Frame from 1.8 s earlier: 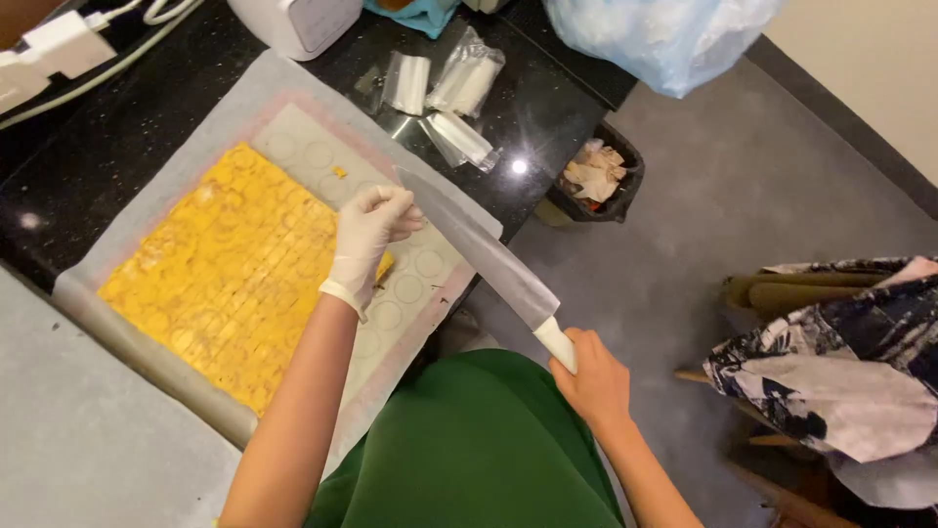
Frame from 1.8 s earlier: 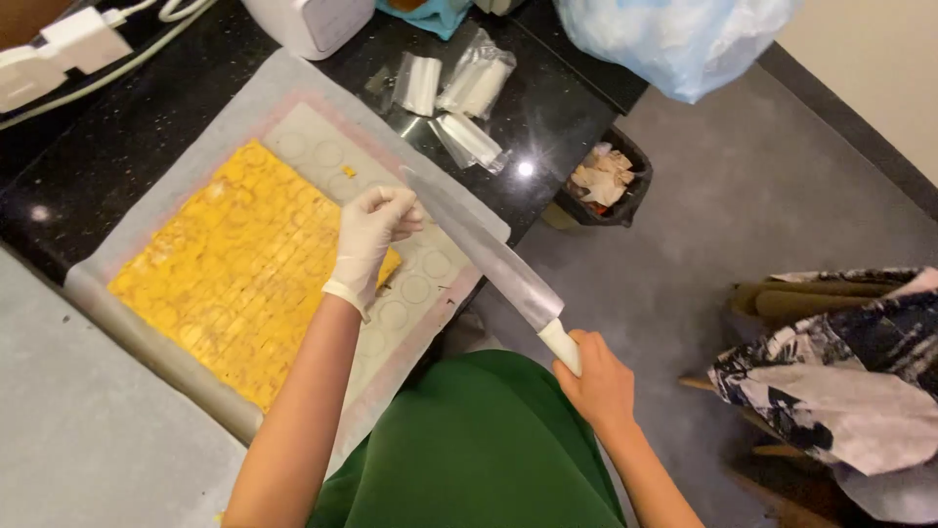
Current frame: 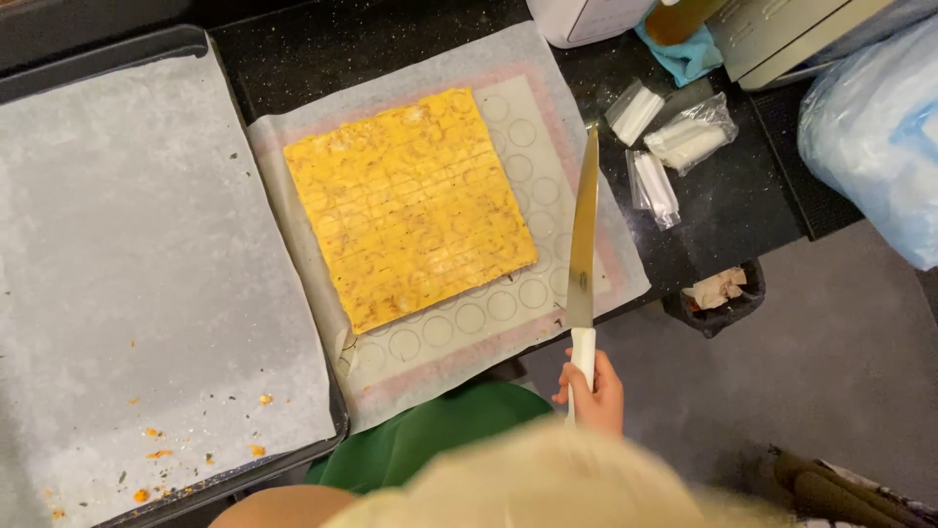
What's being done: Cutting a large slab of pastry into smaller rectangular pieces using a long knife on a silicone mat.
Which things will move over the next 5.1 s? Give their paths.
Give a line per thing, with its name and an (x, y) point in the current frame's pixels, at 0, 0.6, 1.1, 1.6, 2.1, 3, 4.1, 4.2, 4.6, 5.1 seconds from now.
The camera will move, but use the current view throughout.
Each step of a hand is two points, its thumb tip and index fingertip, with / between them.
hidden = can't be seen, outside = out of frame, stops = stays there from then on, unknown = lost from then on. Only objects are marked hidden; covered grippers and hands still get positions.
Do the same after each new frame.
long knife with white handle: (582, 271) (513, 239) (509, 231) (512, 229) (509, 231) (509, 227) (501, 231) (502, 232) (501, 231) (505, 239)
right hand: (570, 370)/(570, 365) (541, 318)/(537, 325) (531, 308)/(528, 318) (531, 305)/(529, 312) (531, 301)/(528, 310) (528, 295)/(527, 301) (526, 300)/(525, 305) stops

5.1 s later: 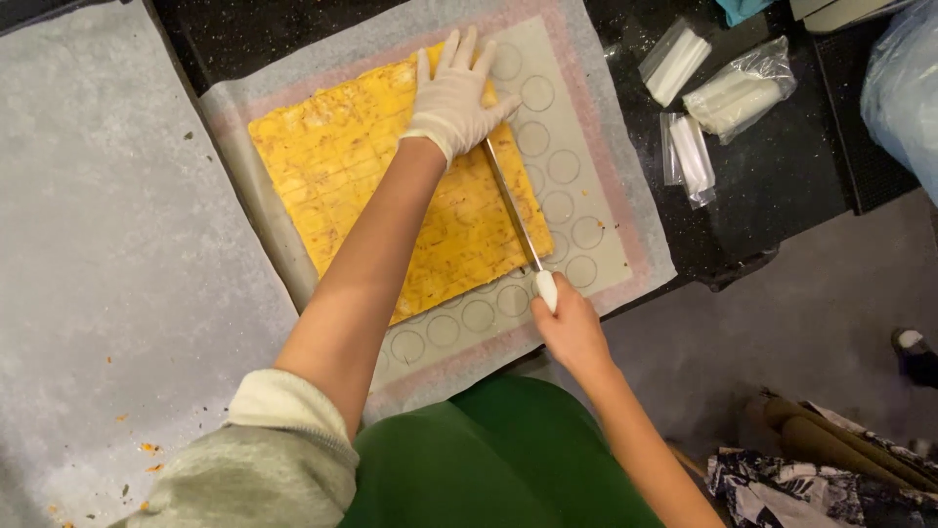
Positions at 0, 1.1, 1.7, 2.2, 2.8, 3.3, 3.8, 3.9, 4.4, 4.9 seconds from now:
left hand: (518, 96)/(492, 41) (515, 96)/(490, 33) (511, 96)/(505, 35) (510, 94)/(501, 36) (510, 95)/(503, 31) (502, 89)/(499, 32) (499, 87)/(499, 33) (500, 89)/(502, 35) (436, 105)/(415, 52) (437, 111)/(414, 59)

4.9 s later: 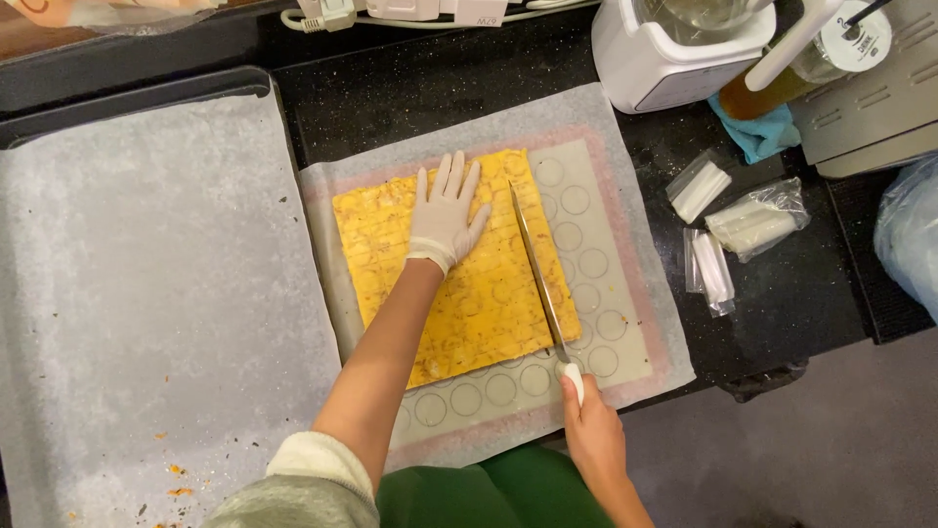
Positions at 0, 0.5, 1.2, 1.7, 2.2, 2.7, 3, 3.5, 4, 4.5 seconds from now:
long knife with white handle: (551, 314) (538, 268) (536, 261) (531, 255) (531, 249) (526, 257) (529, 256) (541, 293) (547, 339) (562, 384)
left hand: (490, 205)/(478, 163) (489, 205)/(477, 162) (475, 143)/(466, 112) (478, 159)/(468, 124) (536, 123)/(527, 85) (524, 122)/(525, 81) (498, 150)/(475, 110) (487, 196)/(468, 157) stops
right hand: (565, 380)/(569, 402) (551, 321)/(558, 340) (551, 321)/(551, 343) (546, 314)/(553, 332) (543, 310)/(554, 327) (536, 317)/(549, 327) (539, 312)/(553, 322) (548, 354)/(560, 364) (555, 402)/(572, 396) (568, 447)/(581, 459)

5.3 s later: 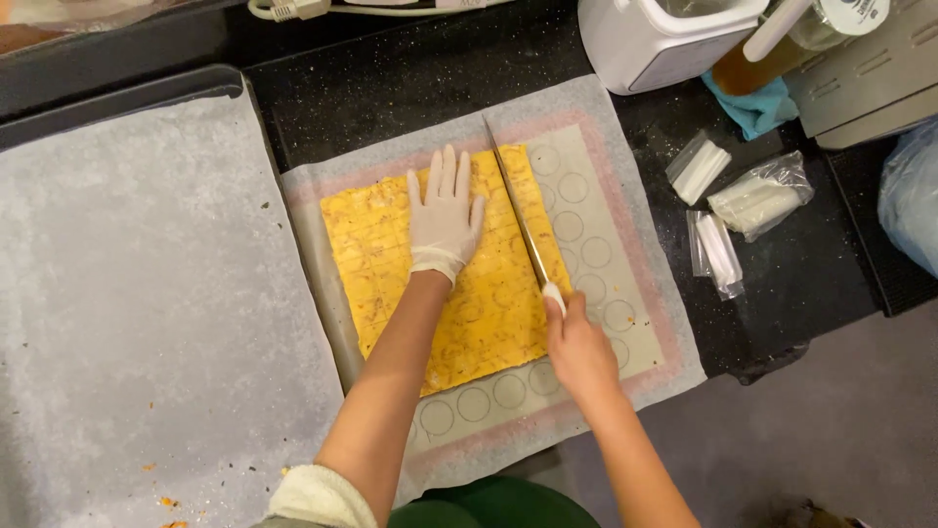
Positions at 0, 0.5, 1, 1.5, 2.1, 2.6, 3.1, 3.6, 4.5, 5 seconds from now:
long knife with white handle: (531, 243) (524, 229) (553, 294) (569, 330) (569, 342) (584, 394) (527, 229) (573, 355) (587, 296) (587, 328)
narrow yellow pastry strip: (541, 235) (541, 235) (541, 235) (541, 235) (541, 235) (541, 235) (541, 235) (541, 235) (575, 225) (589, 220)
left hand: (483, 199)/(467, 157) (491, 201)/(477, 161) (473, 179)/(445, 136) (500, 244)/(470, 176) (512, 350)/(487, 286) (515, 341)/(484, 282) (509, 342)/(482, 284) (514, 339)/(487, 282) (509, 339)/(482, 283) (426, 369)/(360, 331)
right hand: (546, 303)/(557, 313) (540, 293)/(553, 299) (569, 365)/(585, 357) (583, 400)/(598, 400) (587, 413)/(597, 414) (602, 469)/(613, 466) (543, 291)/(556, 294) (600, 439)/(613, 440) (609, 368)/(618, 375) (614, 397)/(613, 407)

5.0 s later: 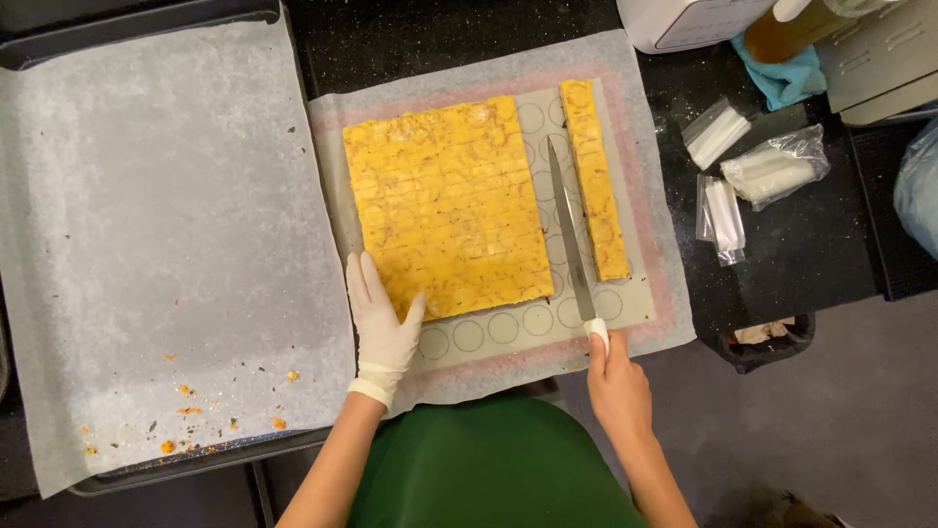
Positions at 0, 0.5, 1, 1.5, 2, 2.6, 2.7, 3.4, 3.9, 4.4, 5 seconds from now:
long knife with white handle: (579, 276) (563, 285) (567, 287) (569, 280) (582, 286) (587, 281) (581, 284) (584, 282) (579, 293) (544, 290) (534, 278)
left hand: (423, 297)/(366, 253) (419, 300)/(364, 268) (406, 289)/(361, 272) (402, 295)/(367, 272) (440, 320)/(362, 292) (449, 319)/(370, 294) (449, 317)/(370, 294) (452, 317)/(370, 293) (454, 321)/(373, 289) (486, 281)/(443, 213) (487, 240)/(467, 182)
right hand: (595, 340)/(595, 353) (582, 348)/(582, 357) (588, 350)/(587, 360) (587, 347)/(583, 358) (608, 342)/(599, 360) (614, 339)/(608, 364) (613, 339)/(597, 360) (619, 334)/(600, 354) (606, 347)/(593, 373) (552, 355)/(558, 362) (539, 339)/(549, 345)

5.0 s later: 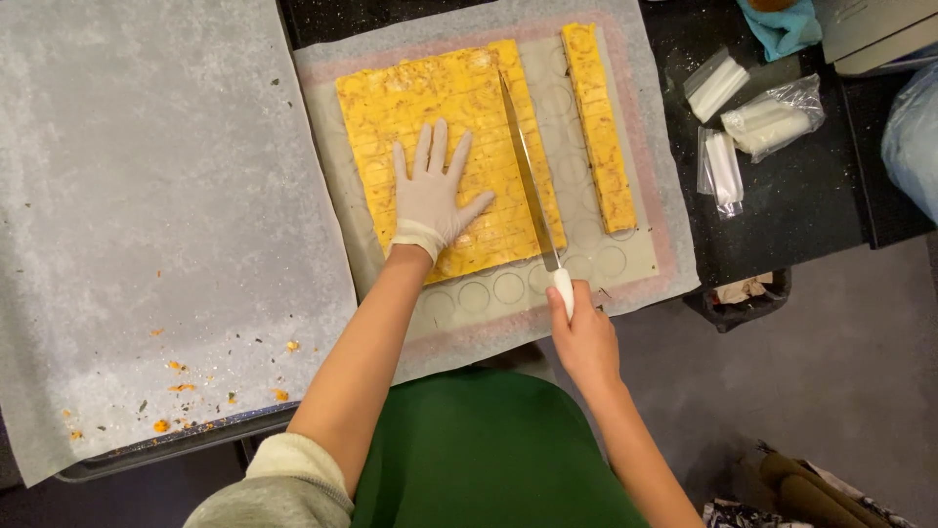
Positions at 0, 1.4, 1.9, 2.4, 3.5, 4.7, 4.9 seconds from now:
left hand: (494, 195)/(471, 135) (492, 195)/(469, 134) (492, 194)/(467, 134) (492, 192)/(468, 134) (586, 85)/(567, 26) (576, 91)/(559, 29) (502, 34)/outside

